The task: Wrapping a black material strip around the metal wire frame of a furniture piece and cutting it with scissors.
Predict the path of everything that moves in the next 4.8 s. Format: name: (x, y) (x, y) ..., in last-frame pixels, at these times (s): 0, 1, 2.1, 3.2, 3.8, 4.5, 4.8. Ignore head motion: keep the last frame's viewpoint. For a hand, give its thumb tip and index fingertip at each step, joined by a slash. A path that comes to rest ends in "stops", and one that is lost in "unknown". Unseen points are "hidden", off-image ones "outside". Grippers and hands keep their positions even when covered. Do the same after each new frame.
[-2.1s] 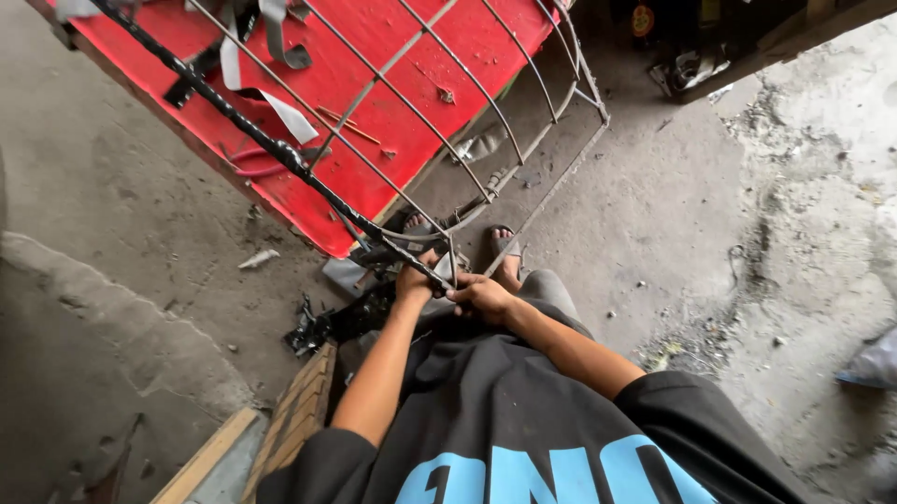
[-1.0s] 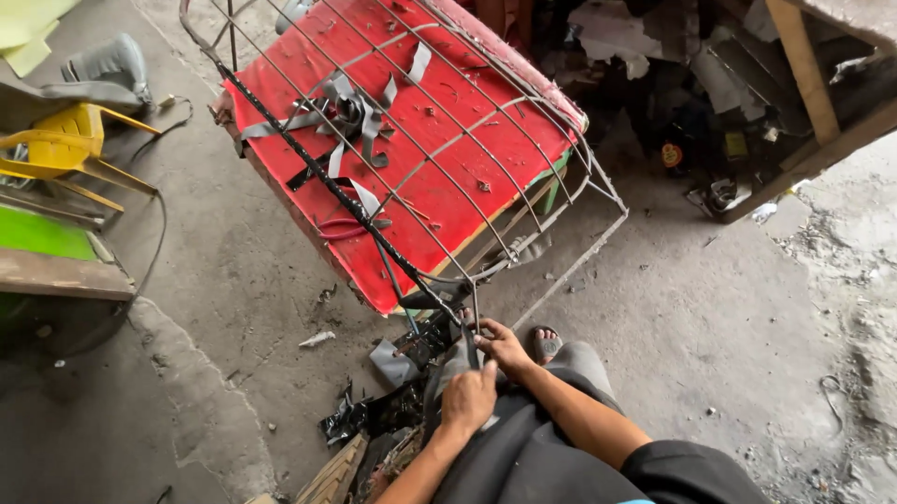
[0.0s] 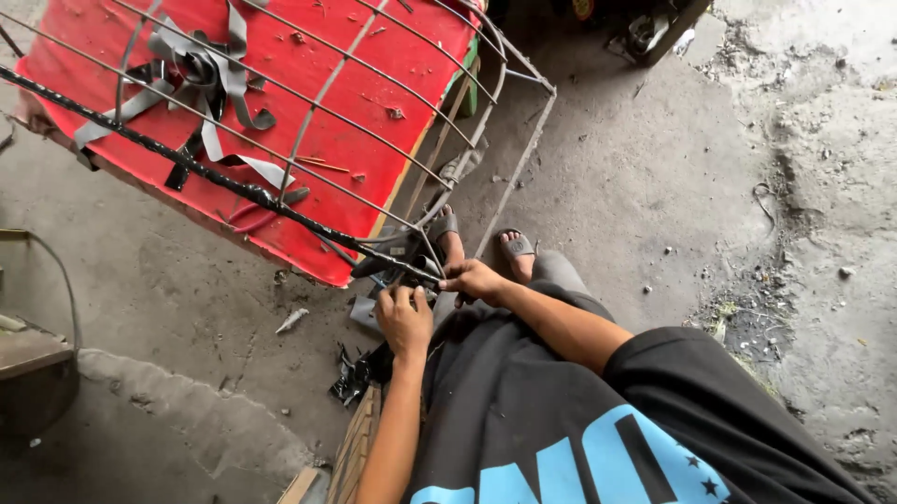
metal wire seat frame: (273, 87) (271, 72) (264, 94) (287, 104) (292, 92) (285, 91) (298, 63)
black material strip: (425, 284) (419, 277) (443, 286) (458, 299) (454, 290) stops
left hand: (420, 289)/(414, 291) (423, 269)/(450, 305) (436, 295)/(440, 301) (457, 297)/(460, 307) (442, 290)/(446, 293) (437, 281)/(440, 278) (445, 291)/(451, 290)
right hand: (436, 284)/(436, 280) (440, 283)/(430, 273) (460, 282)/(443, 272) (471, 306)/(465, 288) (457, 293)/(467, 288) (465, 289)/(464, 276) (467, 288)/(463, 281)

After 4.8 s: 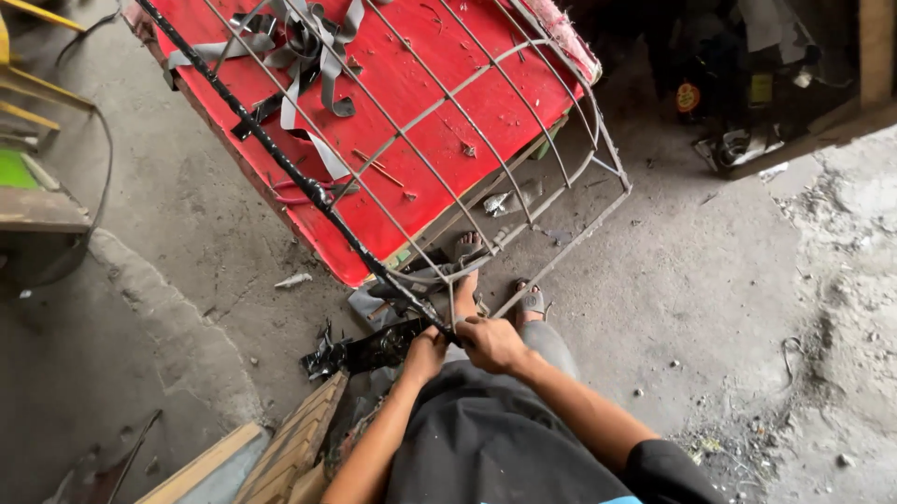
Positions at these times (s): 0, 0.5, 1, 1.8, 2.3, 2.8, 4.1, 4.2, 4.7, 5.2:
metal wire seat frame: (392, 77) (409, 84) (413, 138) (414, 129) (393, 120) (390, 122) (365, 70) (367, 72) (394, 78) (382, 74)
black strip with grey backing: (311, 140) (311, 140) (311, 140) (311, 140) (311, 140) (311, 140) (311, 140) (311, 140) (287, 145) (360, 367)
left hand: (444, 336)/(449, 336) (452, 326)/(443, 341) (458, 352)/(467, 363) (459, 340)/(450, 340) (456, 330)/(470, 350) (461, 337)/(470, 344) (294, 245)/(297, 242) (279, 208)/(282, 208) (275, 132)/(264, 131) (369, 372)/(382, 372)

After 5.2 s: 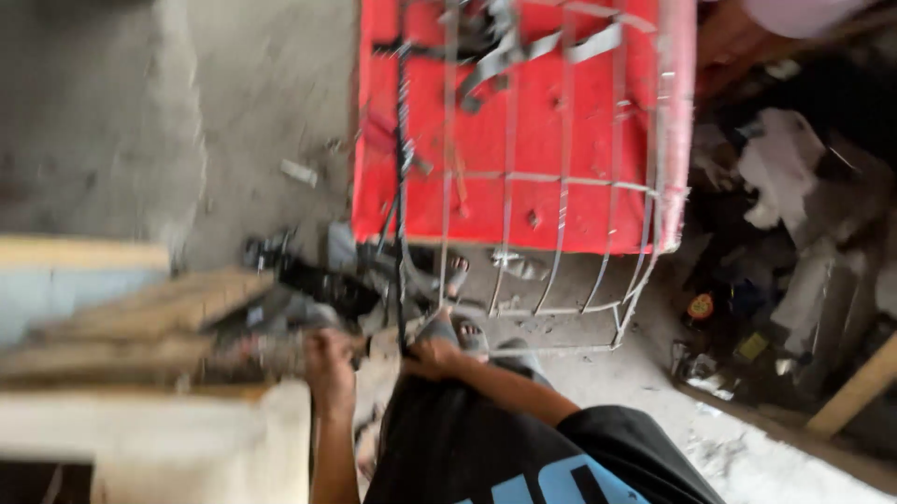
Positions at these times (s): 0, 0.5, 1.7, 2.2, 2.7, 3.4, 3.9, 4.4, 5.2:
metal wire seat frame: (533, 119) (547, 129) hidden hidden (518, 99) (519, 85) (527, 86) (535, 148) (504, 180)
black strip with grey backing: (325, 322) (411, 347) hidden hidden (400, 343) (399, 335) (430, 333) (397, 357) (421, 342)
left hand: (328, 333)/(337, 340) (400, 381)/(394, 379) unknown

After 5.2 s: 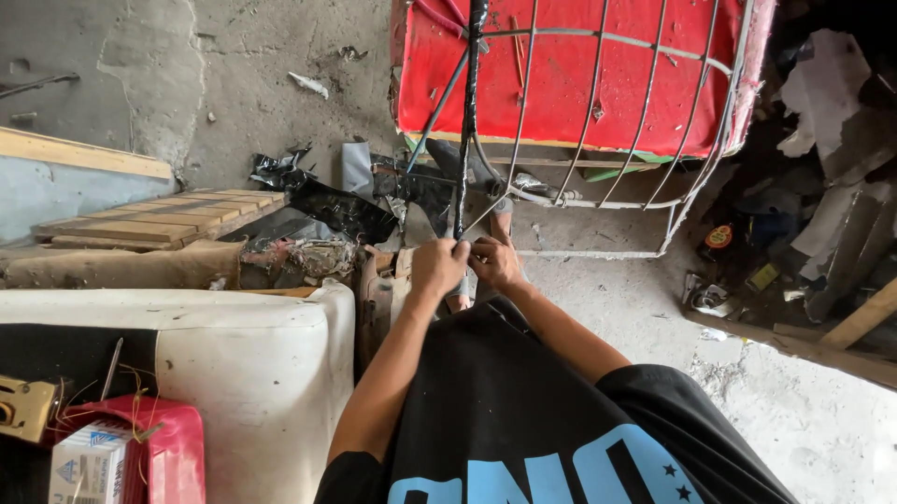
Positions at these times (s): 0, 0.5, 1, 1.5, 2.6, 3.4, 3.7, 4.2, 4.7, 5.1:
metal wire seat frame: (589, 49) (585, 64) (594, 61) (592, 41) (579, 70) (575, 51) (584, 12) (591, 27) outside outside
black strip with grey backing: (464, 249) (453, 262) (459, 257) (469, 255) (462, 288) (469, 259) (508, 268) (482, 274) (481, 262) (490, 253)
left hand: (471, 246)/(460, 262) (451, 279)/(447, 296) (450, 250)/(442, 263) (470, 246)/(460, 257) (456, 298)/(463, 317) (433, 233)/(430, 234) (488, 251)/(495, 272) (469, 251)/(468, 249) (475, 270)/(458, 261) (496, 272)/(507, 282)
right hand: (461, 254)/(467, 260) (460, 253)/(457, 245) (466, 249)/(459, 244) (471, 248)/(475, 245) (468, 270)/(476, 265) (471, 249)/(479, 253) (502, 283)/(490, 284) (482, 262)/(494, 281) (485, 241)/(489, 252) (510, 241)/(515, 261)

